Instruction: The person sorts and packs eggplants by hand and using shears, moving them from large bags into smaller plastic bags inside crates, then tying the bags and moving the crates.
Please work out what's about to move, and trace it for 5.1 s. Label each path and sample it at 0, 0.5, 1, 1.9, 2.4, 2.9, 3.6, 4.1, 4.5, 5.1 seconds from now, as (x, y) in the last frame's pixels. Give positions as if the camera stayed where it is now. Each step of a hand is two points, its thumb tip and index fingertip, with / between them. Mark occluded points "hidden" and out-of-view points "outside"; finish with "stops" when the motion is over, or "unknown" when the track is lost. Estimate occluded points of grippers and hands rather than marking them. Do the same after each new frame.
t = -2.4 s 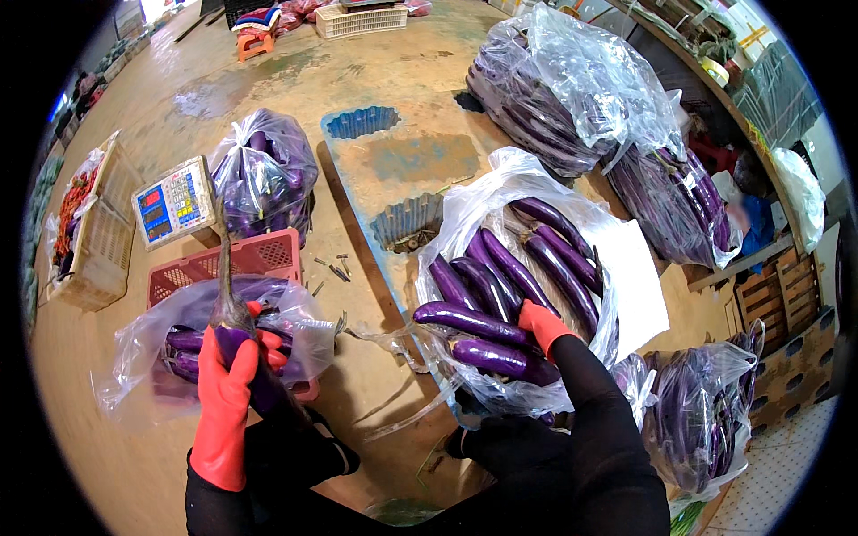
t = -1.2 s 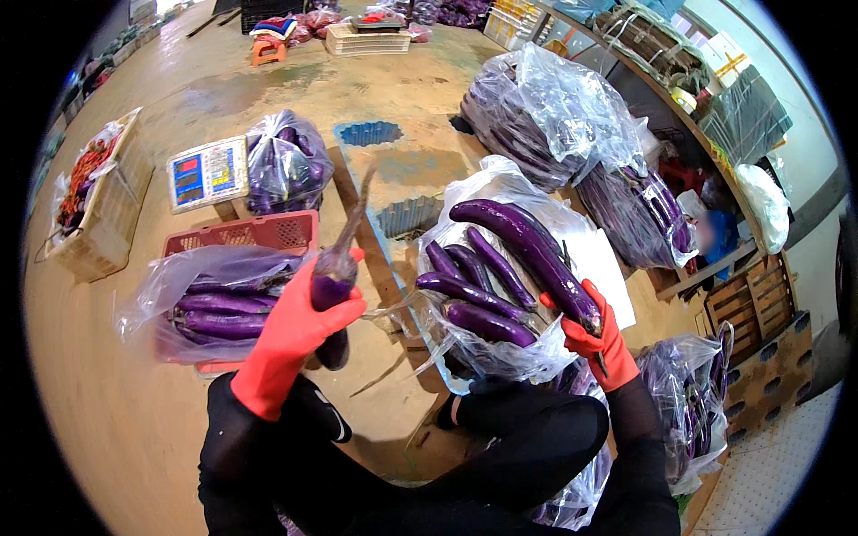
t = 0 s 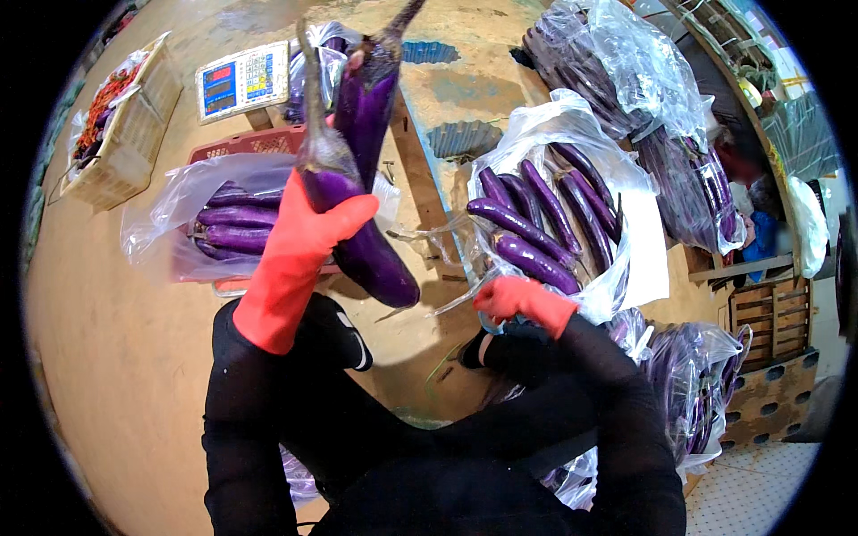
long-stemmed purple eggplant: (359, 239) (335, 238) (342, 243) (398, 286) (417, 253) (431, 279) (411, 292) (393, 281) (402, 288) (380, 260)
large blemished purple eggplant: (362, 118) (360, 114) (403, 109) (415, 151) (412, 161) (459, 184) (499, 257) (580, 210) (608, 221) (608, 221)
orange-handled knife: hidden (538, 212) (538, 212) (537, 209) (604, 203) (496, 181) (539, 226) (559, 240) (539, 228) (516, 267)
left hand: (371, 203)/(340, 126) (359, 195)/(326, 126) (375, 195)/(342, 129) (388, 210)/(414, 194) (428, 230)/(394, 164) (450, 256)/(451, 210) (438, 220)/(449, 226) (424, 201)/(437, 216) (451, 245)/(446, 217) (410, 232)/(414, 201)
right hand: (481, 305)/(479, 303) (560, 248)/(555, 249) (504, 351)/(492, 341) (538, 214)/(550, 218) (573, 234)/(579, 216) (457, 204)/(462, 195) (538, 228)/(516, 217) (583, 247)/(573, 241) (513, 246)/(506, 237) (506, 281)/(507, 287)

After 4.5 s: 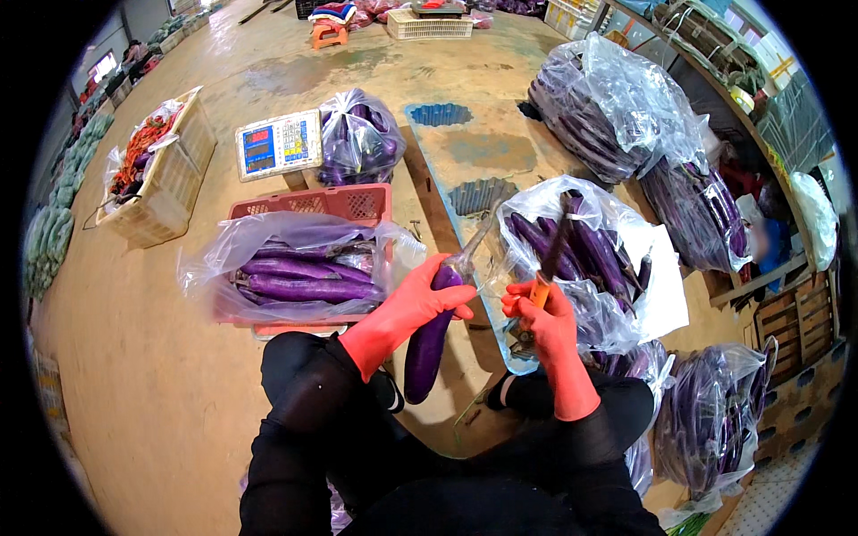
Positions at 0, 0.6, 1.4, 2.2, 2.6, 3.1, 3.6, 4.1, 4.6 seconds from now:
long-stemmed purple eggplant: (429, 335) (408, 311) (392, 315) (321, 290) stops
orange-handled knife: (546, 272) (532, 311) (388, 275) (482, 222) (550, 248) (577, 264) (566, 269) stops
short purple eggplant: hidden hidden hidden (308, 256) (322, 265) (332, 272) (321, 269) (322, 259) hidden
left hand: (470, 291)/(465, 269) (436, 281)/(438, 255) (223, 275)/(188, 251) (204, 256)/(198, 253) (313, 276)/(322, 249) (323, 249)/(325, 245) (303, 260)/(317, 241) (321, 232)/(336, 223) (341, 247)/(345, 240)
right hand: (523, 289)/(518, 283) (523, 324)/(525, 330) (397, 295)/(386, 318) (460, 247)/(458, 250) (522, 268)/(515, 268) (548, 284)/(542, 282) (539, 289)/(533, 286) stops

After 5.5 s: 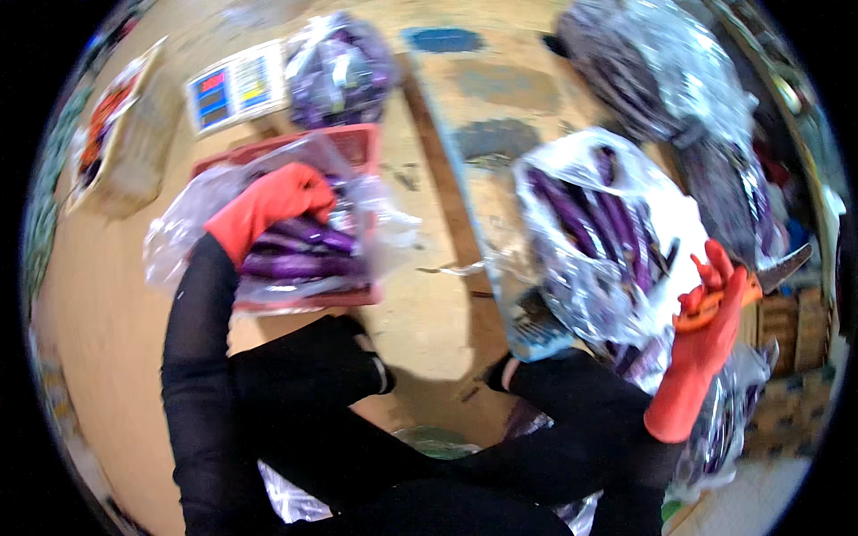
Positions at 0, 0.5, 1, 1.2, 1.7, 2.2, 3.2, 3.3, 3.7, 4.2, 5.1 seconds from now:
orange-handled knife: (753, 285) (715, 299) (640, 273) (603, 269) (695, 318) (649, 341) (565, 319) (557, 319) (533, 340) (538, 329) (545, 346)
curved purple eggplant: hidden hidden (606, 240) (598, 239) (654, 296) (515, 401) (478, 390) (478, 390) (476, 395) (481, 393) (473, 368)
left hand: (333, 194)/(331, 206) (577, 305)/(611, 264) (523, 312)/(520, 309) (518, 321)/(526, 312) (594, 350)/(637, 307) (576, 370)/(580, 330) (529, 331)/(523, 299) (530, 337)/(523, 303) (521, 358)/(534, 303) (528, 349)/(529, 330) (466, 293)/(481, 286)
right hand: (740, 275)/(714, 253) (695, 285)/(689, 274) (627, 276)/(630, 270) (594, 283)/(608, 276) (679, 327)/(663, 342) (634, 353)/(641, 332) (572, 326)/(578, 315) (558, 331)/(565, 325) (548, 342)/(551, 328) (550, 333)/(557, 314) (524, 357)/(520, 355)

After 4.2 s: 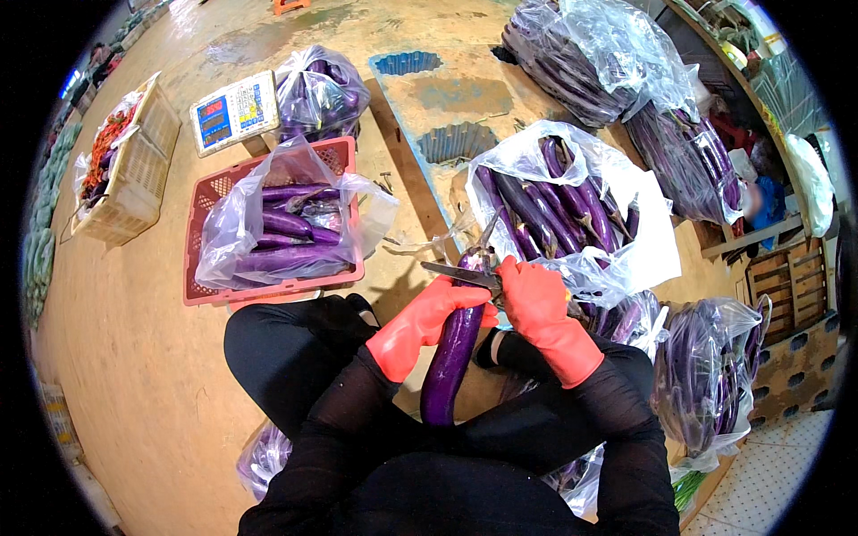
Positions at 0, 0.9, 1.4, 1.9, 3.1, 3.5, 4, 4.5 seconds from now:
orange-handled knife: (496, 283) (504, 296) (522, 274) (587, 238) (599, 255) (573, 276) (562, 240) (559, 236)
curved purple eggplant: (453, 346) (439, 323) (306, 237) (273, 239) (281, 222) stops
dark purple eggplant: (526, 212) (526, 212) (526, 212) (526, 212) (523, 236) (447, 295) (360, 295) (273, 219)
left hand: (484, 294)/(487, 283) (423, 250)/(437, 247) (238, 195)/(248, 193) (202, 210)/(215, 221) (488, 280)/(512, 221) (461, 267)/(457, 264) (332, 240)/(364, 251) (227, 191)/(237, 201)
right hand: (508, 285)/(510, 267) (485, 306)/(485, 311) (503, 278)/(490, 287) (564, 234)/(554, 242) (579, 254)/(559, 270) (565, 221)/(532, 245) (544, 215)/(520, 231) (537, 216)/(513, 234)

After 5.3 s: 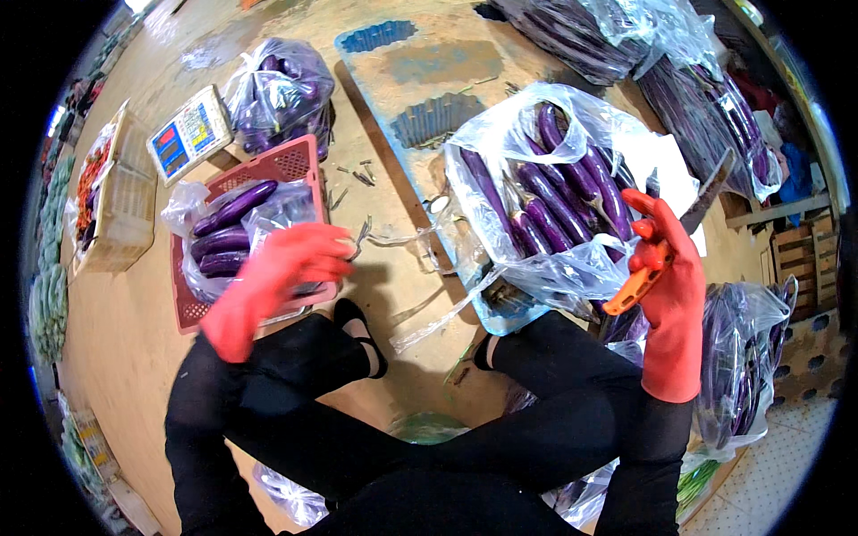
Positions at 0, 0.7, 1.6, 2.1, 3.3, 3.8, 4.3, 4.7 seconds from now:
orange-handled knife: (677, 239) (692, 256) (700, 252) (679, 231) (618, 192) (680, 212) (690, 239) (690, 246)
slender purple eggplant: (528, 233) (528, 241) (520, 231) (455, 166) (81, 238) stops
left hand: (323, 239)/(341, 240) (522, 248)/(519, 214) (516, 239)/(517, 205) (398, 196)/(372, 189) (122, 208)/(187, 151) (391, 202)/(392, 192) (445, 215)/(432, 218) (484, 233)/(472, 196)
right hand: (668, 206)/(634, 198) (674, 231)/(645, 223) (683, 227)/(657, 212) (664, 204)/(647, 197) (596, 165)/(578, 168) (660, 182)/(637, 176) (674, 206)/(642, 199) (672, 211)/(639, 202)

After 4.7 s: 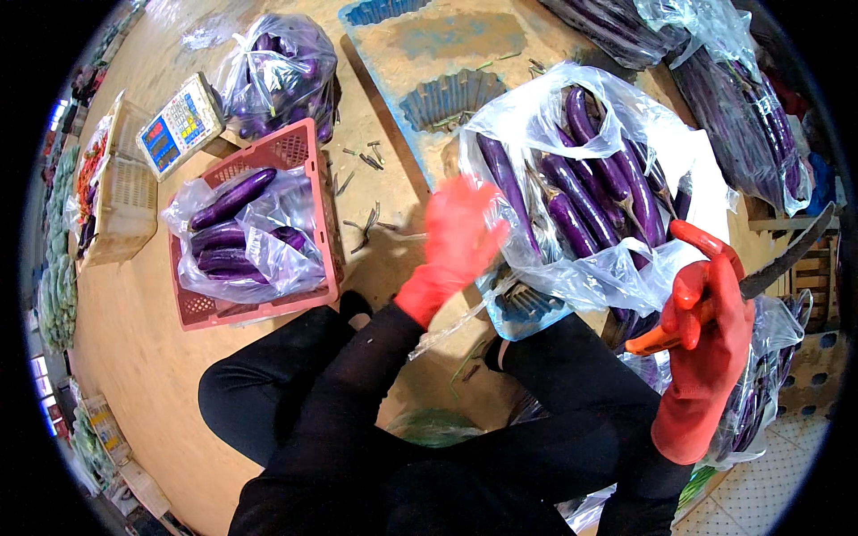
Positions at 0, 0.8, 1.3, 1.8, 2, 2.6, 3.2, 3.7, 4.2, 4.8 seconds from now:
orange-handled knife: (735, 292) (731, 288) (733, 297) (734, 293) (736, 295) (711, 257) (633, 214) (619, 198) (600, 200) (649, 283)
straight purple eggplant: (507, 188) (507, 188) (507, 188) (507, 188) (504, 203) (482, 97) (428, 265) (368, 310) (224, 244) (218, 244)
left hand: (504, 232)/(491, 191) (476, 285)/(476, 259) (386, 178)/(453, 220) (512, 227)/(511, 222) (508, 228)/(511, 226) (482, 109)/(486, 62) (447, 184)/(460, 178) (332, 223)/(361, 228) (214, 239)/(206, 233) (542, 260)/(544, 227)
right hand: (724, 251)/(685, 227) (713, 252)/(682, 231) (709, 259)/(677, 241) (710, 259)/(679, 241) (713, 263)/(680, 244) (689, 229)/(676, 221) (598, 208)/(597, 195) (573, 196)/(574, 183) (560, 204)/(564, 190) (593, 228)/(599, 204)

